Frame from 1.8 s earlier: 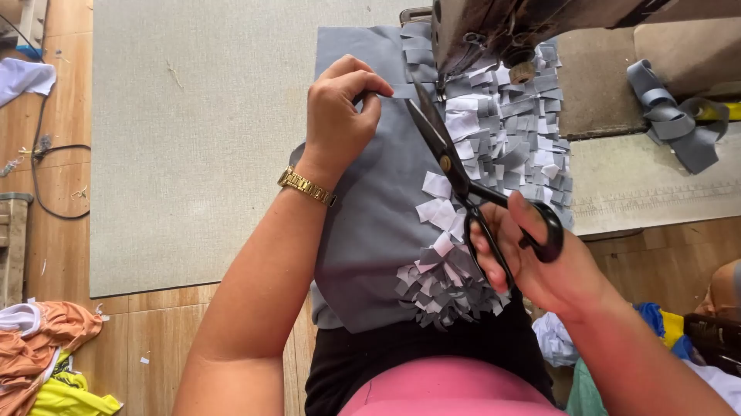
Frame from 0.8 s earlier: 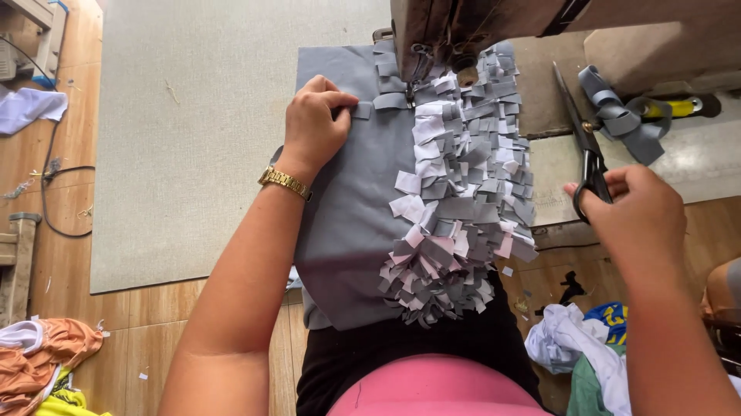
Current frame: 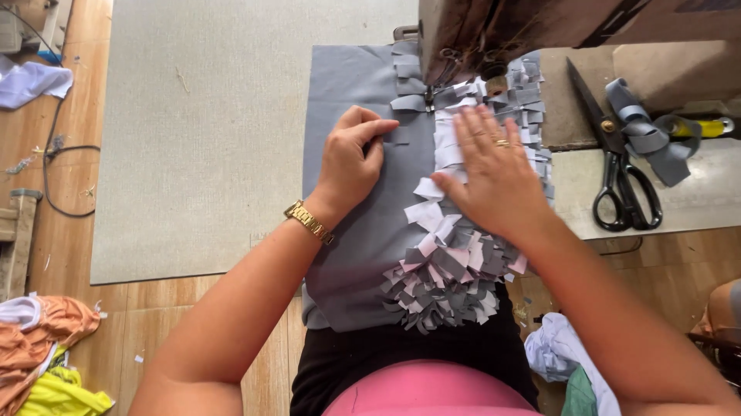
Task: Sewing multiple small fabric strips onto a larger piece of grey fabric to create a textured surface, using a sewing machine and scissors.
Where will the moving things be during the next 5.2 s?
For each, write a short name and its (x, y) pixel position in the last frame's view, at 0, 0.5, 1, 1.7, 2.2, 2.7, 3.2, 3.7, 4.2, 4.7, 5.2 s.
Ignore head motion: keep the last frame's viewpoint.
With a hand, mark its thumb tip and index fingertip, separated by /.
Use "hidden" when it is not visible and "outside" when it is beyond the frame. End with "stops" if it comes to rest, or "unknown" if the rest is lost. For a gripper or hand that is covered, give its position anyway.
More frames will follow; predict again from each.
long grey fabric strip: (396, 136) (396, 137) (395, 140) (397, 139) (420, 104) (415, 117) (422, 121) (426, 119) (426, 117) (427, 115) (427, 111)
left hand: (378, 137)/(396, 122) (376, 139)/(397, 124) (375, 140)/(398, 125) (378, 133)/(405, 122) (399, 107)/(408, 99) (394, 118)/(402, 118) (415, 150)/(427, 124) (414, 150)/(425, 120) (415, 149)/(425, 116) (413, 147)/(425, 115) (413, 141)/(424, 108)
right hand: (432, 177)/(455, 122) (391, 182)/(417, 132) (428, 202)/(471, 150) (464, 149)/(463, 116) (458, 96)/(468, 97) (451, 107)/(454, 106) (445, 136)/(439, 121) (446, 137)/(443, 115) (446, 138)/(445, 116) (447, 133)/(443, 112) (448, 125)/(442, 106)

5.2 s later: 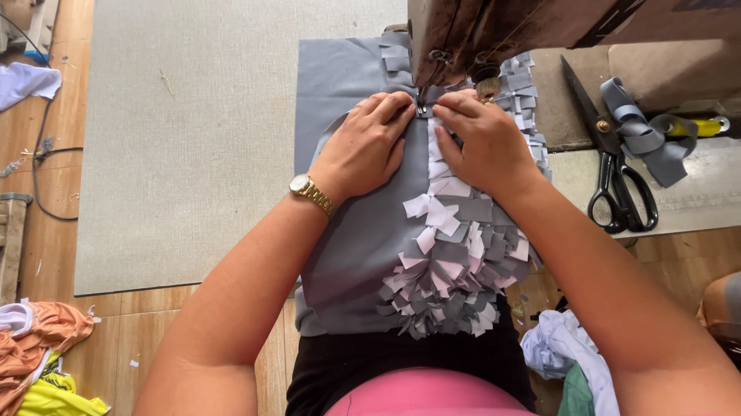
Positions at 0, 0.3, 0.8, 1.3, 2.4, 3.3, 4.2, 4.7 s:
large black scissors: (607, 140) (607, 140) (608, 140) (502, 232) (574, 191) (617, 162) stops
grey fabric panel with sewn tufts: (417, 179) (417, 175) (417, 174) (417, 174) (417, 174) (420, 189) (417, 198) (423, 195)
long grey fabric strip: (417, 112) (412, 105) (381, 103) (377, 103) (361, 104) hidden hidden (273, 261)
left hand: (403, 143)/(413, 110) (402, 137)/(414, 103) (352, 111)/(365, 103) (351, 107)/(368, 102) (334, 110)/(358, 109) (354, 316)/(339, 291) (343, 353)/(319, 369) (346, 210)/(332, 173)
right hand: (438, 126)/(432, 107) (442, 130)/(436, 104) (605, 207)/(627, 183) (571, 288)/(526, 269) (570, 237)/(584, 237) (471, 300)/(498, 269) (502, 367)/(488, 338) (328, 283)/(348, 206)

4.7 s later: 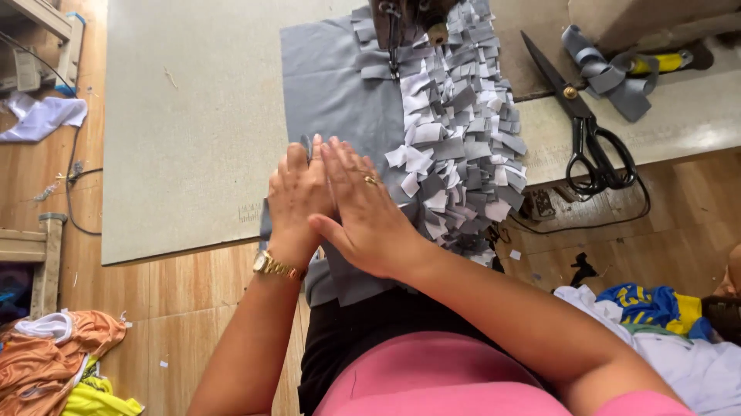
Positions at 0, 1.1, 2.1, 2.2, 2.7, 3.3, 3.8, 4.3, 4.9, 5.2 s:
grey fabric panel with sewn tufts: (399, 151) (408, 146) (404, 132) stops
long grey fabric strip: (267, 220) hidden (373, 82) (383, 77) (387, 82) (389, 78) (390, 79) (394, 78) (392, 77) (391, 73)
left hand: (329, 170)/(315, 138) (320, 169)/(327, 132) (351, 79)/(358, 64) (359, 76)/(366, 62) (363, 84)/(366, 78) (387, 106)/(394, 82) (381, 119)/(391, 86) (380, 119)/(390, 85) (379, 116)/(389, 84) (378, 113)/(388, 80)
right hand: (309, 220)/(321, 152) (399, 177)/(404, 127) (401, 77)/(398, 74) (410, 67)/(413, 73) (423, 74)/(426, 80) (422, 72)/(434, 53) (407, 107)/(401, 83) (409, 110)/(410, 95) (410, 105)/(411, 93) (409, 103)/(410, 90)

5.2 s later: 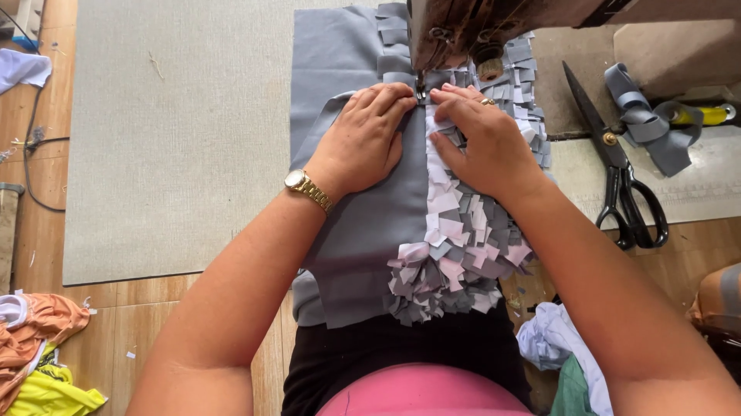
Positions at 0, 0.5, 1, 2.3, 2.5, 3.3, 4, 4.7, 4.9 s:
large black scissors: (615, 151) (615, 151) (609, 159) (428, 175) (461, 195) (610, 156) (614, 151) stops
grey fabric panel with sewn tufts: (417, 159) (419, 166) (419, 166) (419, 166) (419, 166) (419, 166) (420, 189) (421, 167) (427, 152)
long grey fabric strip: (417, 98) (382, 97) (373, 104) (359, 95) (352, 95) (276, 297) (287, 359) (274, 127) (264, 127)
left hand: (396, 139)/(412, 104) (354, 104)/(361, 98) (365, 114)/(352, 111) (343, 91)/(348, 92) (335, 89)/(345, 90) (267, 274)/(286, 289) (309, 322)/(303, 340) (366, 121)/(338, 80) (361, 122)/(330, 80)
right hand: (434, 134)/(437, 121) (574, 167)/(580, 148) (596, 228)/(616, 211) (458, 204)/(449, 225) (482, 239)/(485, 239) (605, 227)/(631, 198) (504, 312)/(494, 300) (408, 194)/(424, 144) (443, 205)/(475, 144)

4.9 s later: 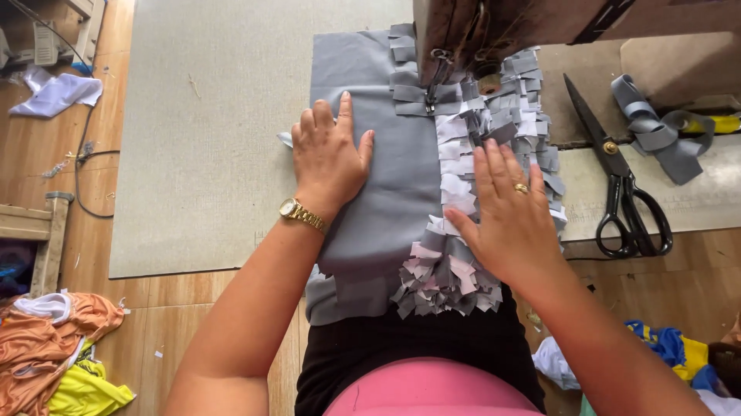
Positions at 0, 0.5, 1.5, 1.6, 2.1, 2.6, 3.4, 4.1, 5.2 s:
long grey fabric strip: (285, 139) (381, 208) (395, 203) (399, 198) (410, 141) (426, 175) (400, 183) (394, 182) (393, 181)
left hand: (372, 134)/(344, 96) (375, 170)/(390, 142) (334, 194)/(346, 202) (337, 195)/(347, 200) (350, 141)/(343, 163) (430, 133)/(430, 126) (241, 123)/(248, 122) (352, 149)/(310, 109) (299, 144)/(278, 108)
right hand: (447, 210)/(477, 154) (416, 243)/(430, 160) (451, 208)/(443, 211) (453, 203)/(451, 202) (479, 135)/(481, 131) (458, 178)/(465, 177) (460, 183)/(470, 180) stops

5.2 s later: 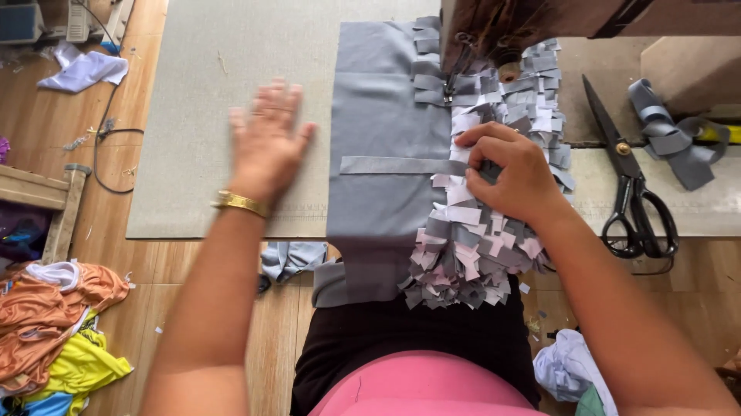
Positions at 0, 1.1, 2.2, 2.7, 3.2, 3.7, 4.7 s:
long grey fabric strip: (403, 165) (407, 165) (434, 106) (441, 112) (419, 106) stops
left hand: (315, 125)/(298, 90) (367, 128)/(350, 89) (409, 97)/(408, 103) (430, 149)/(431, 107) (437, 160)/(439, 108) stops
right hand: (468, 173)/(476, 173) (467, 176)/(477, 175) (483, 103)/(473, 109) (480, 110)/(471, 112) (481, 121)/(475, 100) (448, 151)/(457, 110) (452, 149)/(459, 106)

